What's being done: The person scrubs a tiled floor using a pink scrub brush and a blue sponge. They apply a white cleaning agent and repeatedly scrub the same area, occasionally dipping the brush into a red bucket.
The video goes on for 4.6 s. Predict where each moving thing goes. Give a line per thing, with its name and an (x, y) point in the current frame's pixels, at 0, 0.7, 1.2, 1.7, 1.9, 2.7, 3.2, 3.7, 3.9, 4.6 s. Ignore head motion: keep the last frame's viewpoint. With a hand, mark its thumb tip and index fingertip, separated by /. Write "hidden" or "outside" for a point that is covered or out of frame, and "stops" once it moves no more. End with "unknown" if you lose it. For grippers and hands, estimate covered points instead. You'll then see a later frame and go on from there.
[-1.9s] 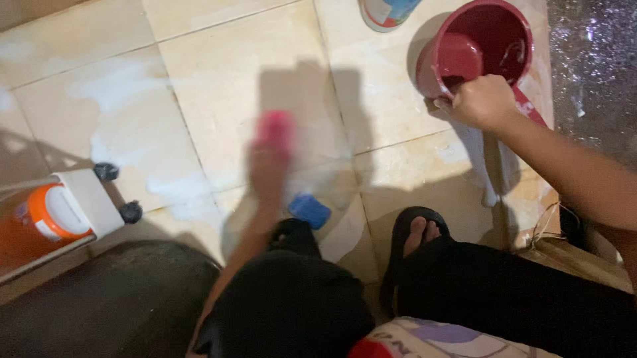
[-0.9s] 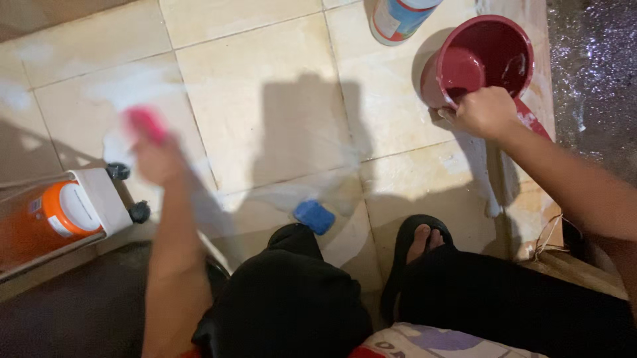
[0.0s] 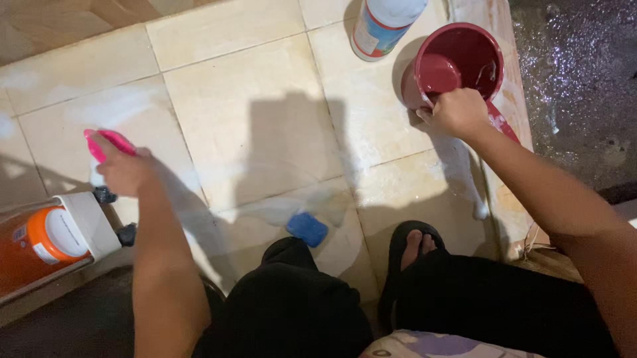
pink scrub brush: (110, 146) (212, 103) (302, 124) (116, 143) (235, 105) (166, 107) (154, 84) (323, 31) (278, 14) (212, 101)
red bucket with long handle: (457, 66) (456, 63) (457, 59) (456, 58) (455, 57) (456, 58) (455, 59) (457, 61) (456, 61) (444, 55)
left hand: (147, 150)/(104, 134) (231, 125)/(203, 117) (295, 142)/(280, 137) (156, 149)/(117, 135) (256, 135)/(237, 119) (175, 113)/(153, 110) (177, 97)/(156, 83) (309, 53)/(316, 23) (276, 30)/(264, 2) (218, 119)/(206, 115)
right hand: (418, 116)/(440, 115) (418, 112)/(443, 113) (418, 108)/(442, 108) (417, 107)/(436, 105) (416, 106)/(439, 105) (417, 107)/(437, 105) (415, 107)/(442, 109) (421, 105)/(441, 108) (423, 107)/(443, 112) (384, 107)/(400, 78)

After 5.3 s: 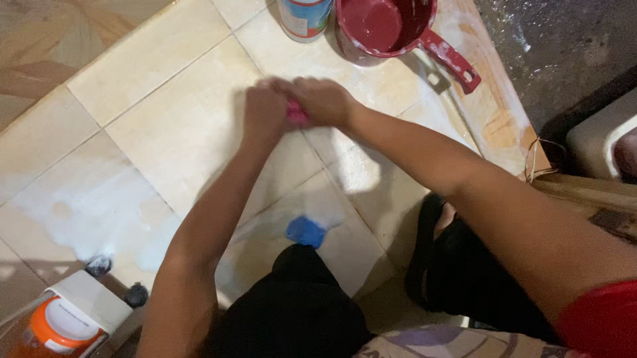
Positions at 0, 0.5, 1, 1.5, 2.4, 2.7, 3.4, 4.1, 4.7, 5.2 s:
pink scrub brush: (296, 111) (354, 202) (262, 199) (425, 108) (340, 173) (281, 209) (406, 51) (256, 184) (281, 195) (419, 60)
blue sponge: (306, 232) (313, 238) (171, 153) (154, 164) (152, 165) (153, 166) (151, 165) (151, 166) (157, 168) (228, 81)
red bucket with long handle: (384, 17) (384, 17) (384, 17) (384, 17) (384, 17) (384, 17) outside outside stops
left hand: (294, 115)/(281, 94) (310, 251)/(330, 229) (191, 157)/(175, 141) (167, 163)/(147, 149) (164, 166)/(145, 151) (165, 166)/(146, 152) (162, 166)/(143, 153) (161, 168)/(140, 155) (169, 167)/(150, 154) (247, 88)/(226, 59)
right hand: (296, 130)/(283, 88) (358, 189)/(349, 183) (281, 205)/(271, 196) (405, 141)/(414, 117) (345, 183)/(341, 156) (303, 220)/(290, 202) (391, 71)/(415, 52) (259, 187)/(251, 176) (282, 202)/(283, 189) (406, 82)/(427, 62)

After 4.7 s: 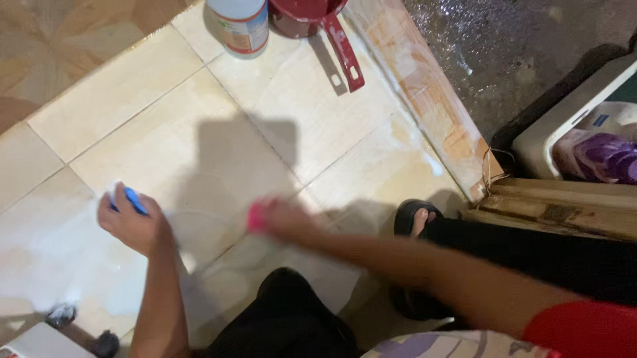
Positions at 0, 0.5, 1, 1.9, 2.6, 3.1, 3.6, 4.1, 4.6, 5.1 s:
pink scrub brush: (263, 217) (381, 82) (379, 76) (395, 87) (433, 98) (489, 101) (489, 117) (415, 25) (464, 72) (474, 86)
blue sponge: (129, 201) (201, 104) (189, 102) (235, 117) (330, 90) (391, 73) (359, 7) outside outside outside
left hand: (144, 198)/(123, 186) (221, 116)/(199, 89) (211, 107)/(184, 81) (241, 110)/(240, 103) (394, 103)/(399, 124) (402, 82)/(395, 86) (364, 16)/(359, 3) outside (333, 3)/outside outside
right hand: (264, 223)/(264, 211) (372, 102)/(388, 84) (375, 89)/(387, 69) (390, 106)/(401, 75) (420, 96)/(438, 101) (475, 94)/(508, 81) (474, 118)/(506, 114) (399, 52)/(429, 30) (442, 91)/(481, 71) (447, 81)/(480, 81)

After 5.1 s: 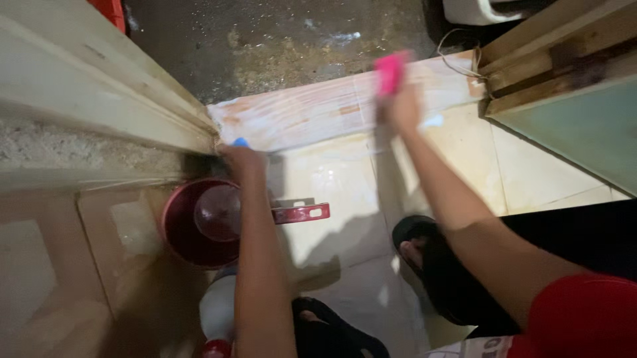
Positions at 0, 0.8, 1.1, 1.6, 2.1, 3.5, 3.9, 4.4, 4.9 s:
pink scrub brush: (391, 74) (451, 85) (320, 166) (481, 120) (480, 120) (599, 231) (436, 222) (452, 203) (499, 206)
blue sponge: (240, 145) (273, 85) (303, 83) (302, 106) (336, 110) (337, 154) (398, 169) (416, 211) (353, 140)
left hand: (242, 147)/(225, 149) (279, 94)/(262, 76) (300, 94)/(291, 72) (311, 109)/(289, 86) (353, 112)/(327, 110) (354, 158)/(336, 145) (398, 144)/(405, 152) (424, 183)/(432, 201) (367, 144)/(355, 132)
right hand: (371, 96)/(389, 63) (423, 97)/(451, 68) (316, 179)/(315, 157) (451, 134)/(469, 104) (457, 142)/(480, 104) (572, 225)/(593, 224) (426, 237)/(440, 211) (443, 221)/(460, 196) (492, 213)/(503, 215)

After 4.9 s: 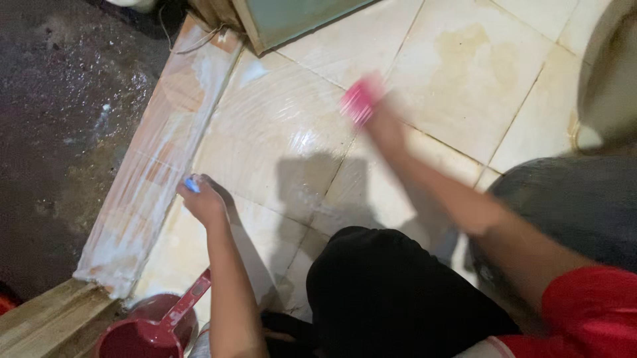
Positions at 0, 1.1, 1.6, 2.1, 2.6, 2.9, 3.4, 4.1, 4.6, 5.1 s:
pink scrub brush: (362, 100) (366, 100) (291, 79) (423, 22) (329, 49) (491, 53) (319, 139) (250, 95) (231, 82) (236, 100)
blue sponge: (192, 185) (198, 175) (199, 173) (212, 151) (225, 130) (222, 129) (223, 130) (212, 168) (203, 180) (203, 181)
left hand: (204, 176)/(190, 176) (228, 184)/(191, 171) (228, 183)/(189, 169) (241, 166)/(204, 145) (252, 147)/(215, 124) (251, 147)/(213, 123) (251, 150)/(211, 125) (231, 167)/(193, 157) (217, 174)/(191, 169) (216, 178)/(192, 170)
right hand: (361, 113)/(374, 103) (364, 120)/(369, 98) (307, 95)/(306, 70) (398, 40)/(413, 14) (336, 73)/(343, 57) (466, 62)/(504, 35) (325, 156)/(328, 142) (253, 107)/(240, 77) (245, 113)/(230, 79) (249, 122)/(230, 95)

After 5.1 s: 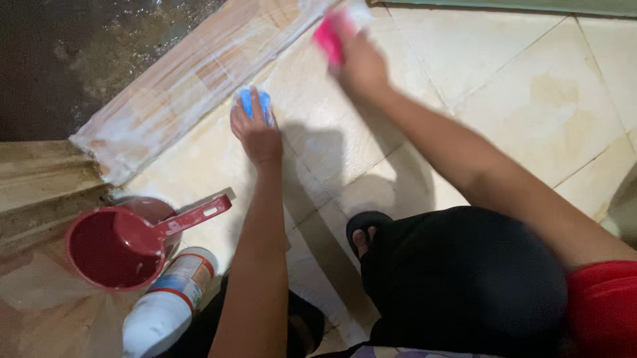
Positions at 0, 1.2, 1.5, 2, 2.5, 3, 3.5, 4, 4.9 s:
pink scrub brush: (333, 37) (341, 31) (337, 46) (377, 53) (389, 105) (506, 228) (397, 128) (524, 176) (474, 127)
blue sponge: (255, 104) (244, 68) (283, 95) (339, 63) (334, 53) (323, 53) (323, 55) (323, 54) (389, 137)
left hand: (268, 108)/(251, 87) (247, 83)/(247, 61) (292, 95)/(294, 69) (334, 77)/(333, 44) (341, 68)/(348, 35) (334, 65)/(336, 37) (332, 70)/(336, 39) (332, 63)/(332, 34) (403, 119)/(403, 118)
right hand: (334, 66)/(330, 29) (338, 60)/(345, 2) (342, 74)/(339, 16) (365, 68)/(371, 31) (387, 111)/(395, 91) (505, 214)/(544, 235) (381, 140)/(392, 133) (516, 171)/(519, 178) (456, 130)/(501, 120)

